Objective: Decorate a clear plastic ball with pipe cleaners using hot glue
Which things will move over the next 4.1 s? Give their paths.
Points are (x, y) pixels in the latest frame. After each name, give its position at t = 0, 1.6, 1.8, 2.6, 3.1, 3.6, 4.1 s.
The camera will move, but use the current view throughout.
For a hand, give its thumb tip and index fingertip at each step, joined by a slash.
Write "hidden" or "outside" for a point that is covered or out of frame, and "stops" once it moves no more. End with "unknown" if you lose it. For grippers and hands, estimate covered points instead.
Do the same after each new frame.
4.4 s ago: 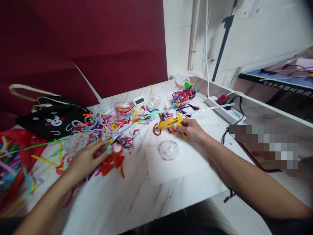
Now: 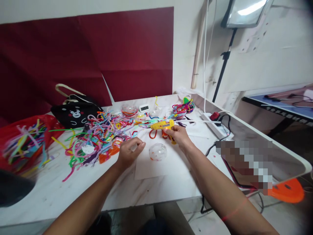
yellow hot glue gun: (164, 125) (161, 125) (161, 124) (167, 121) (168, 128) (168, 131) (167, 133)
left hand: (143, 142)/(141, 148) (139, 145)/(140, 149) (147, 150)/(147, 143) (156, 155)/(154, 139) stops
right hand: (163, 129)/(166, 132) (161, 127)/(164, 132) (162, 128)/(164, 130) (166, 124)/(168, 126) (167, 133)/(168, 132) (165, 137)/(168, 137) (165, 137)/(168, 137)

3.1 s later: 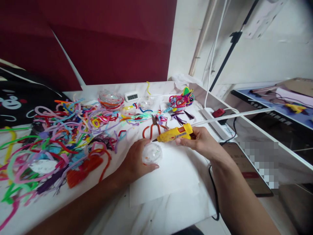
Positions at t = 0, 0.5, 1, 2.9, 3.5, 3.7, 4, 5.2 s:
yellow hot glue gun: (176, 134) (174, 137) (173, 139) stops
right hand: (176, 141)/(174, 137) (174, 147)/(174, 144) (173, 147)/(174, 143) (171, 146)/(174, 144) stops

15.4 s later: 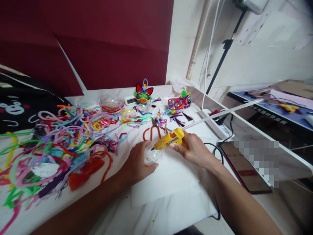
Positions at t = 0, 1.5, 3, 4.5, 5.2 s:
yellow hot glue gun: (170, 139) (170, 139) (177, 137) (173, 139) (172, 138)
right hand: (170, 143)/(177, 143) (169, 144)/(174, 142) (175, 153)/(174, 146) (173, 149)/(172, 143) (172, 149)/(171, 142)

